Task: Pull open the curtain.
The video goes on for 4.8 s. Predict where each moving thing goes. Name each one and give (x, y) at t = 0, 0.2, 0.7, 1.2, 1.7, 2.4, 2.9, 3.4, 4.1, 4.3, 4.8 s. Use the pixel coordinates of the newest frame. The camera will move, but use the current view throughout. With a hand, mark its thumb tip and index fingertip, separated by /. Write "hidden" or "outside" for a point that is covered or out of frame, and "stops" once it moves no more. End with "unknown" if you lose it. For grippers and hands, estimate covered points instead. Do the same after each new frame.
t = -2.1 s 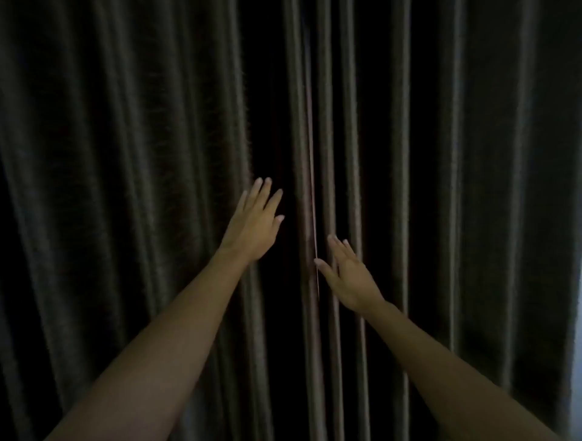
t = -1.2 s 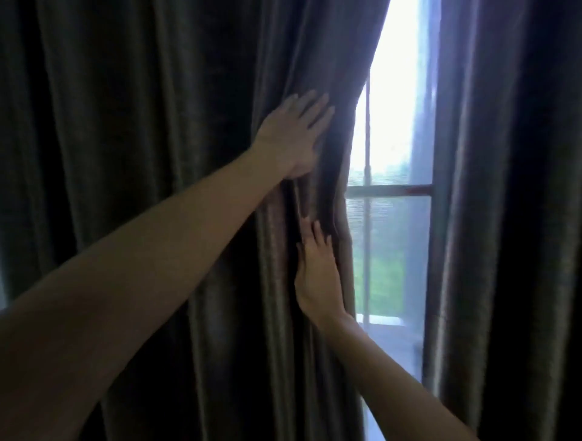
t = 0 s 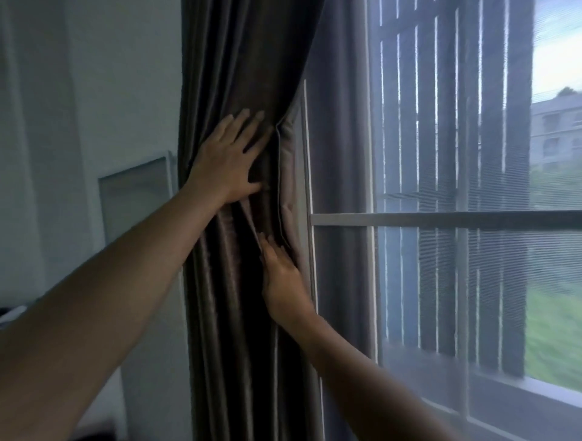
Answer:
brown curtain panel: (241, 223) (220, 222) (216, 242) (262, 248) hidden hidden hidden hidden hidden hidden hidden
left hand: (262, 185)/(268, 126) (244, 186)/(247, 129) (242, 198)/(242, 143) (441, 116)/(448, 72) unknown
right hand: (267, 264)/(261, 231) (255, 263)/(244, 230) (260, 277)/(249, 249) (503, 260)/(485, 246) unknown

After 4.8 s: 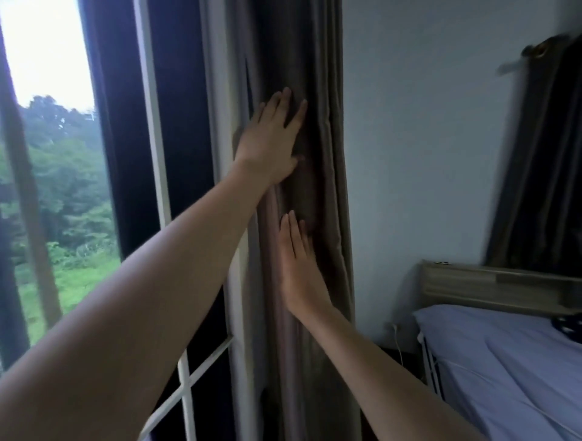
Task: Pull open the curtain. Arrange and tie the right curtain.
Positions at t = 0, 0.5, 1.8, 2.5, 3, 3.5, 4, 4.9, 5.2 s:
brown curtain panel: (307, 209) (295, 257) (267, 264) (244, 324) (265, 376) (256, 405) (255, 413) (266, 374) (269, 366)
left hand: (301, 155)/(303, 95) (257, 111)/(255, 104) (232, 228)/(213, 151) (174, 332)/(185, 247) (169, 350)/(196, 260) (212, 318)/(192, 266) (173, 351)/(183, 263) (175, 344)/(173, 269) (197, 329)/(177, 270)
right hand: (294, 264)/(289, 218) (262, 354)/(268, 285) (361, 312)/(377, 246) (248, 284)/(273, 223) outside/(248, 393) outside (292, 341)/(304, 305) outside/(216, 427) outside/(187, 438)

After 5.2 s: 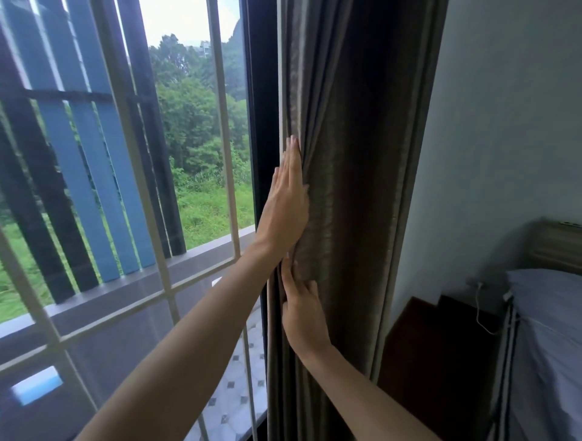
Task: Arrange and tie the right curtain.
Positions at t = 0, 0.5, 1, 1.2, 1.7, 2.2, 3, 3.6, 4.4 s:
brown curtain panel: (344, 218) (342, 212) (350, 214) (352, 219) (352, 220) (345, 215) (341, 225) (356, 212) (340, 212)
left hand: (298, 186)/(290, 139) (268, 204)/(284, 141) (289, 205)/(307, 146) (296, 205)/(314, 146) (337, 181)/(314, 142) (285, 203)/(296, 143) (287, 203)/(297, 143) (336, 185)/(314, 142) (305, 198)/(308, 146)
right hand: (289, 295)/(285, 255) (379, 198)/(405, 156) (329, 283)/(337, 246) (329, 296)/(328, 257) (314, 310)/(306, 270) (372, 198)/(405, 158) (319, 283)/(321, 243) (315, 296)/(314, 256) (371, 256)/(366, 230)

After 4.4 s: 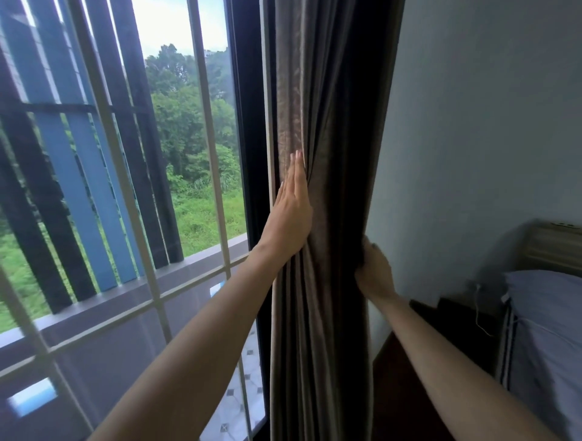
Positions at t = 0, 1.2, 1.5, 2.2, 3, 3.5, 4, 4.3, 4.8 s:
brown curtain panel: (327, 218) (342, 246) (334, 242) (332, 230) (319, 247) (310, 250) (313, 251) (310, 253) (310, 257)
brown fabric curtain tieback: hidden hidden hidden hidden hidden (330, 351) (330, 351) (330, 351) (343, 342)
left hand: (292, 206)/(293, 155) (337, 211)/(334, 160) (350, 222)/(331, 194) (334, 272)/(326, 266) (321, 270)/(306, 271) (335, 276)/(299, 259) (318, 268)/(309, 256) (317, 266)/(314, 261) (319, 265)/(310, 258)
right hand: (360, 261)/(356, 236) (336, 299)/(335, 307) (336, 298)/(334, 290) (321, 291)/(324, 291) (320, 297)/(327, 282) (298, 298)/(305, 290) (346, 311)/(337, 304) (330, 323)/(338, 307) (337, 306)/(340, 317)

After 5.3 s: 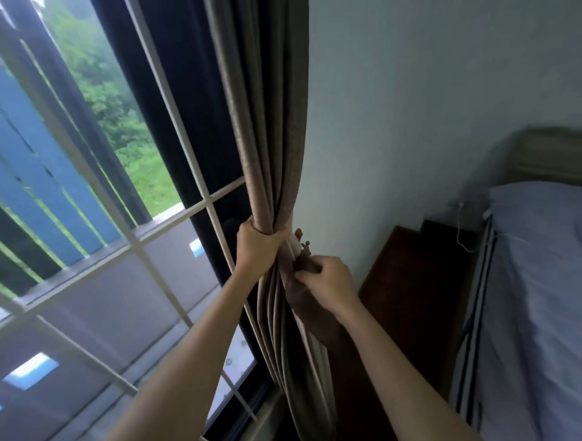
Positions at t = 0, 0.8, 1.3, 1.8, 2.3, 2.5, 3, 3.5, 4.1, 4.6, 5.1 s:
brown curtain panel: (273, 205) (272, 206) (284, 207) (286, 221) (281, 226) (278, 227) (296, 218) (291, 217) (290, 222) (283, 220) (280, 223)
brown fabric curtain tieback: (311, 309) (292, 318) (277, 308) (277, 311) (273, 279) (271, 272) (289, 263) (293, 267) (298, 277) (303, 267) (324, 260)
left hand: (285, 229)/(277, 221) (292, 227)/(283, 219) (307, 225)/(288, 218) (279, 249)/(254, 233) (264, 287)/(267, 284) (251, 265)/(256, 262) (292, 275)/(292, 257) (307, 268)/(294, 250) (299, 275)/(294, 264) (294, 272)/(289, 259) (295, 272)/(287, 258)
right hand: (297, 271)/(295, 273) (297, 283)/(308, 264) (291, 276)/(289, 257) (296, 271)/(299, 267) (289, 268)/(294, 265) (279, 269)/(286, 261) (301, 271)/(299, 259) (304, 272)/(300, 265) (297, 244)/(295, 254) (313, 225)/(313, 224) (337, 271)/(333, 246)

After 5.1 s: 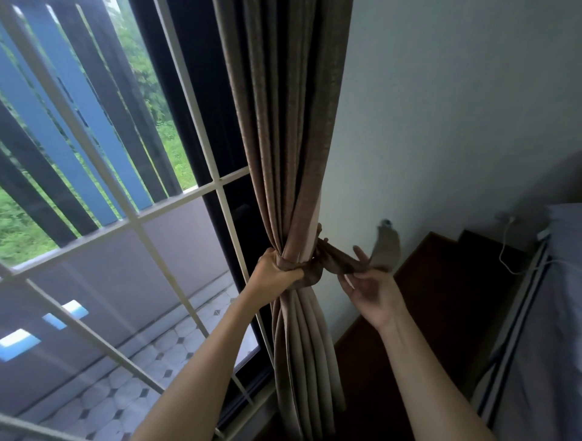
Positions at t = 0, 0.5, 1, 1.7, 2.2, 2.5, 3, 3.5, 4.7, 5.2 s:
brown curtain panel: (291, 218) (292, 220) (290, 227) (279, 229) (279, 229) (279, 229) (294, 206) (378, 193) stops
brown fabric curtain tieback: (341, 262) (304, 297) (301, 287) (278, 287) (277, 284) (269, 283) (255, 278) (317, 259) (332, 243) (335, 244)
left hand: (304, 272)/(298, 255) (290, 281)/(281, 294) (302, 291)/(295, 290) (258, 281)/(250, 279) (252, 296)/(264, 302) (244, 285)/(244, 279) (251, 281)/(251, 271) (303, 259)/(311, 256) (324, 243)/(331, 249) (333, 251)/(330, 243)
right hand: (352, 277)/(351, 249) (304, 321)/(300, 316) (323, 267)/(312, 273) (296, 288)/(301, 292) (283, 289)/(288, 284) (301, 287)/(319, 278) (272, 283)/(276, 243) (335, 258)/(345, 235) (354, 241)/(352, 245) (357, 240)/(356, 242)

